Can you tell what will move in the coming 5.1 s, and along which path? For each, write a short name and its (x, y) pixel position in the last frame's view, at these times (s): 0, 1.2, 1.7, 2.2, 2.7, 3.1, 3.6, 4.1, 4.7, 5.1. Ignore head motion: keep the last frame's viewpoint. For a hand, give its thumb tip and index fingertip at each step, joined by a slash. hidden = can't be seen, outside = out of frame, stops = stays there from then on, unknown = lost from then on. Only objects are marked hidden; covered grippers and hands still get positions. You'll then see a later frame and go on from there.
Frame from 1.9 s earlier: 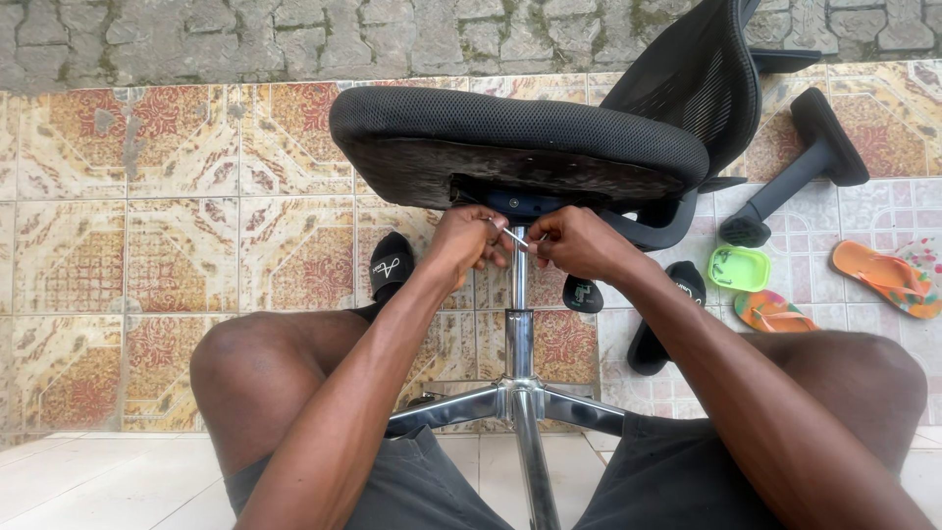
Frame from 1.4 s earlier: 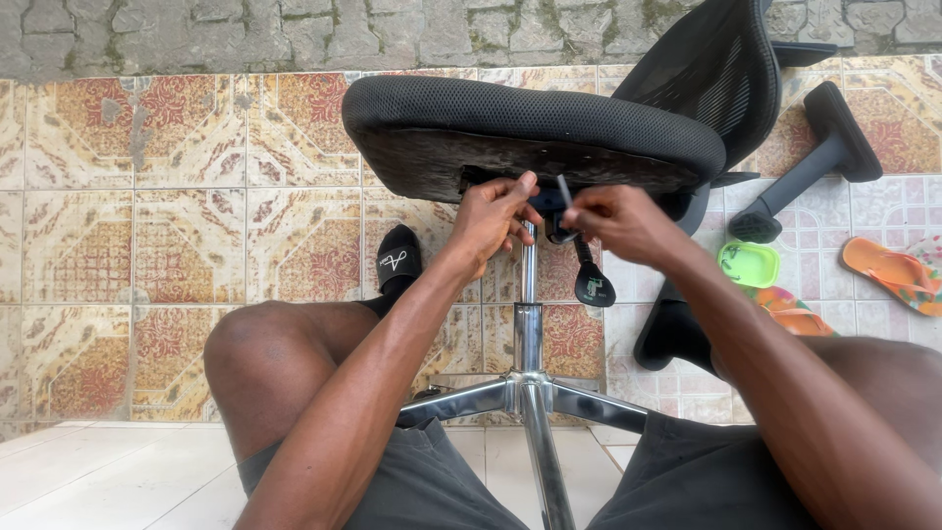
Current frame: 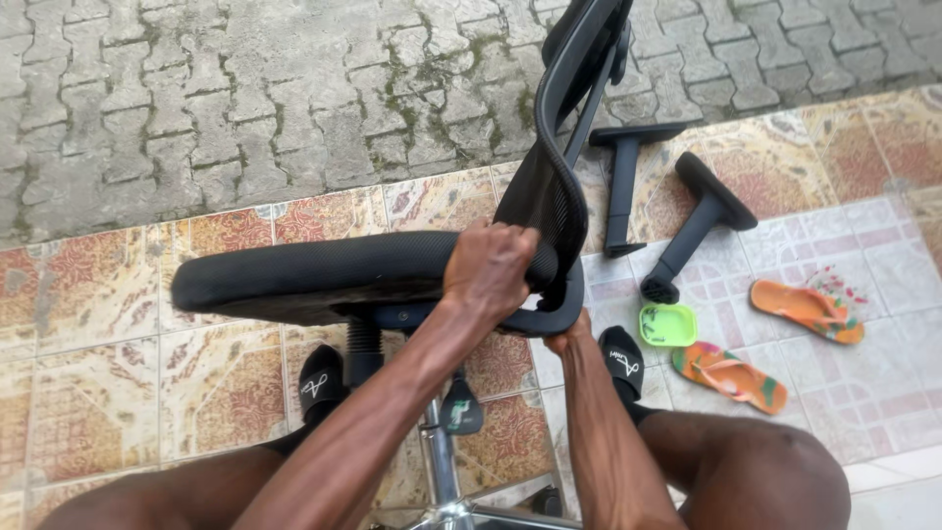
black mesh office chair with chrome base: (419, 302) (433, 280) (411, 273) (420, 269) (434, 264) (434, 271) (440, 277) (430, 272) (434, 283) (436, 273)
silver Allen key: hidden (526, 206) (497, 215) (502, 218) (494, 206) (494, 207) (540, 203) (473, 277) (481, 300) (489, 290)
left hand: (503, 257)/(512, 253) (314, 273)/(293, 241) (320, 252)/(245, 238) (423, 352)/(392, 371) (467, 421)/(454, 405) (461, 430)/(429, 405) (409, 300)/(374, 253) (421, 285)/(405, 204) (413, 272)/(375, 243) (465, 295)/(473, 302)
right hand: (568, 285)/(558, 284) (513, 196)/(501, 202) (486, 193)/(476, 204) (494, 189)/(486, 201) (497, 171)/(485, 181) (492, 173)/(482, 184) (533, 188)/(519, 208) (477, 290)/(481, 294) (475, 298)/(473, 310) (490, 286)/(486, 292)

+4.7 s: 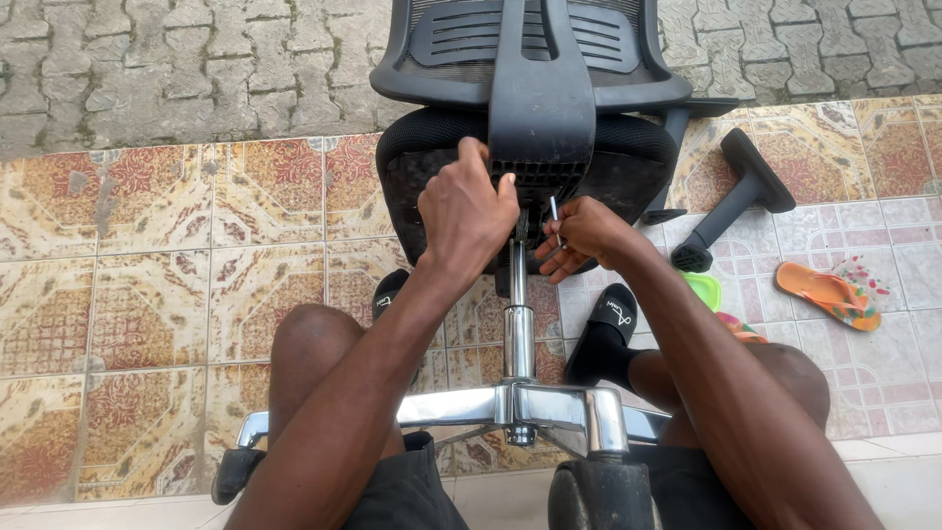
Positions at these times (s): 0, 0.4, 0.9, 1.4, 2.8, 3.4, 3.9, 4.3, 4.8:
left hand: (511, 178)/(479, 150) (544, 216)/(549, 225) (543, 208)/(547, 222) (548, 207)/(547, 221) (546, 208)/(547, 217) (545, 212)/(546, 217) (544, 209)/(545, 221) (542, 208)/(543, 218) (530, 198)/(548, 214)
right hand: (551, 221)/(547, 234) (565, 214)/(559, 220) (563, 219)/(574, 214) (565, 229)/(558, 221) (547, 218)/(545, 234) (550, 223)/(548, 233) (557, 217)/(562, 214) (588, 189)/(586, 211) (545, 215)/(531, 218)

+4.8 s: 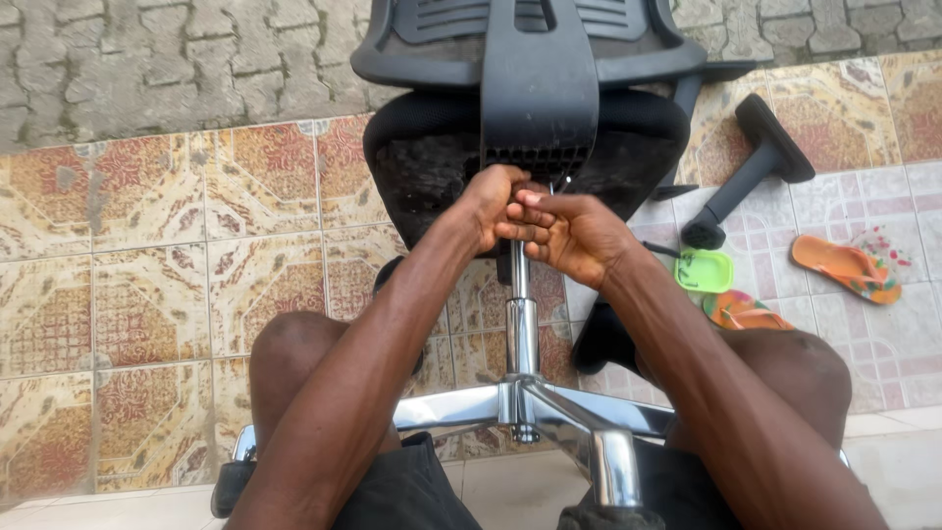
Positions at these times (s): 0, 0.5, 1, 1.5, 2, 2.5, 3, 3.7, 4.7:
silver Allen key: (551, 191) (539, 208) (542, 210) (542, 204) (539, 203) (542, 204) (542, 206) (558, 214) (560, 210)
left hand: (524, 177)/(543, 194) (528, 178)/(525, 204) (540, 208)/(535, 212) (544, 210)/(537, 211) (544, 208)/(537, 217) (538, 208)/(535, 212) (544, 215)/(539, 225) (509, 208)/(513, 214) (535, 205)/(541, 210)
right hand: (539, 197)/(524, 200) (520, 210)/(515, 220) (539, 219)/(546, 218) (536, 219)/(524, 224) (526, 215)/(518, 222) (559, 192)/(548, 203) (547, 193)/(541, 209) (573, 212)/(574, 220) (573, 203)/(574, 213)

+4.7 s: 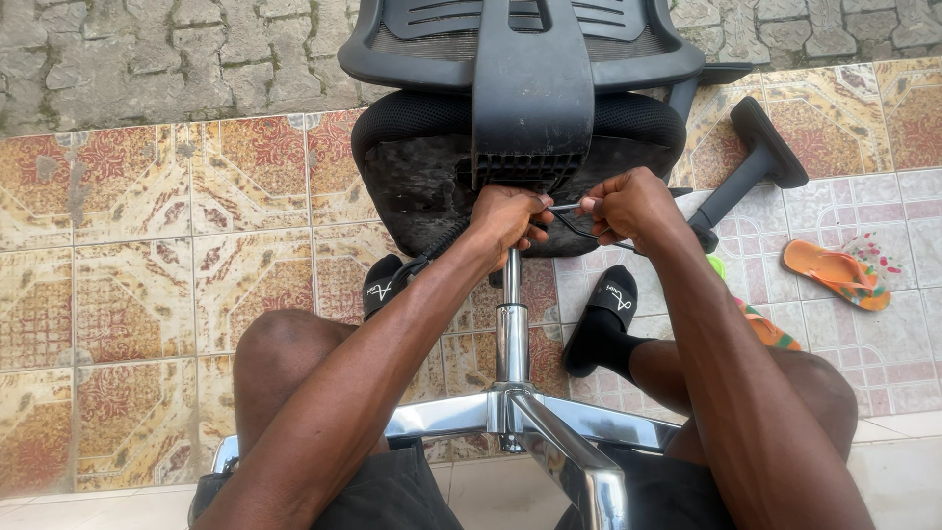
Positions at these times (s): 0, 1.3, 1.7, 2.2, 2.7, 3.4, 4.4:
silver Allen key: (567, 208) (545, 211) (545, 213) (544, 210) (538, 216) (537, 213) (529, 213)
left hand: (541, 203)/(547, 207) (553, 243)/(533, 246) (546, 250)/(527, 253) (545, 235)/(553, 246) (524, 236)/(511, 242) (520, 206)/(523, 214) (517, 206)/(520, 214)
right hand: (580, 201)/(581, 211) (546, 208)/(541, 228) (542, 215)/(545, 223) (547, 221)/(552, 226) (545, 208)/(553, 214) (549, 215)/(549, 217) (540, 210)/(537, 219)

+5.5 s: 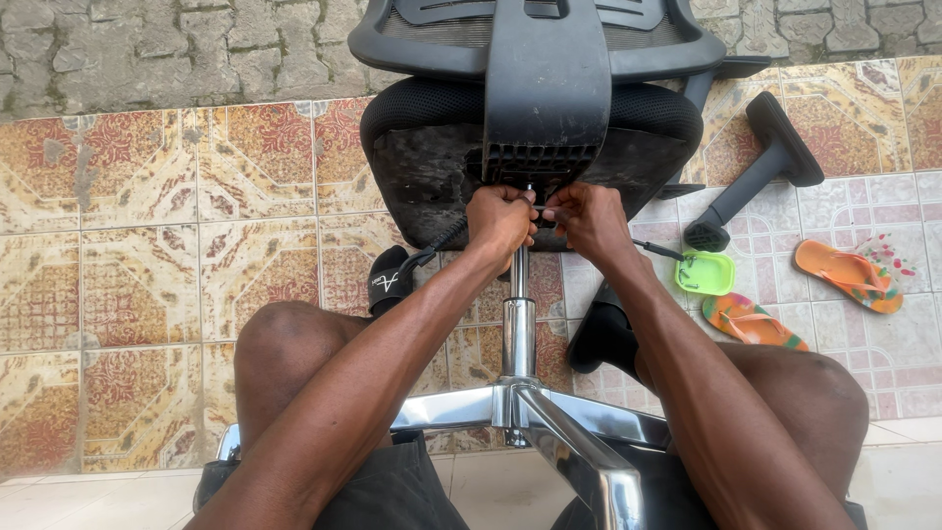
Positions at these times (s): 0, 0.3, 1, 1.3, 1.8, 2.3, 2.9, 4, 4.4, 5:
left hand: (530, 195)/(533, 203) (530, 196)/(534, 205) (529, 193)/(537, 205) (529, 192)/(536, 206) (533, 195)/(540, 208) (534, 194)/(540, 210) (532, 196)/(543, 213) (535, 199)/(535, 219) (535, 199)/(536, 222) (529, 196)/(533, 211)
right hand: (548, 212)/(552, 209) (550, 210)/(556, 204) (553, 205)/(557, 206) (556, 206)/(560, 202) (556, 203)/(560, 203) (560, 203)/(555, 200) (554, 210)/(560, 210) (549, 233)/(550, 218) (543, 220)/(543, 214) (543, 217)/(546, 218)

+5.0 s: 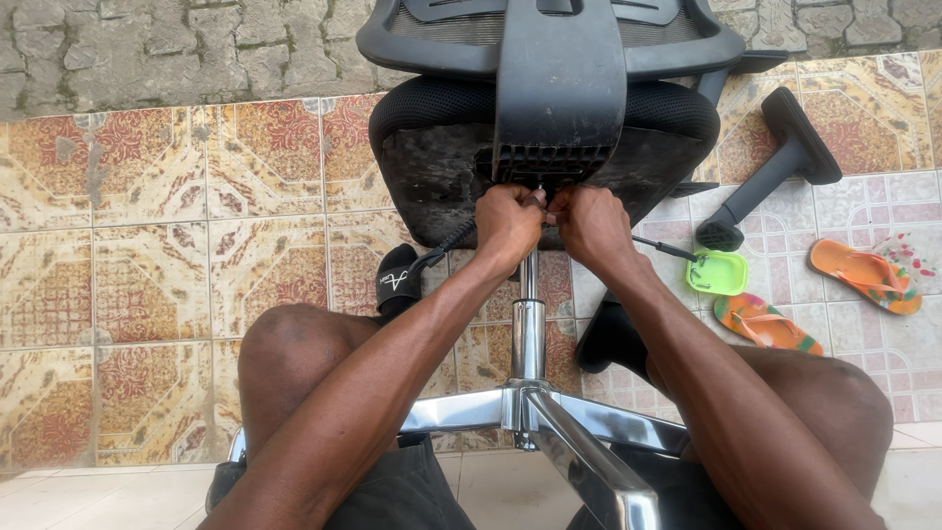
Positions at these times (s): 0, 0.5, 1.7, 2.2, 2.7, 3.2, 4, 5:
silver Allen key: (546, 209) (540, 194) (532, 207) (528, 208) (527, 205) (530, 204) (549, 199) (534, 199)
left hand: (540, 195)/(543, 210) (539, 192)/(548, 209) (521, 190)/(521, 203) (523, 188)/(521, 203) (521, 188)/(519, 200) (521, 193)/(523, 204) (516, 183)/(525, 192) (515, 189)/(528, 195)
right hand: (554, 216)/(557, 216) (547, 188)/(552, 214) (543, 209)/(540, 207) (544, 206)/(538, 210) (540, 206)/(544, 216) (552, 211)/(546, 214) (579, 183)/(587, 213) (554, 184)/(563, 224)

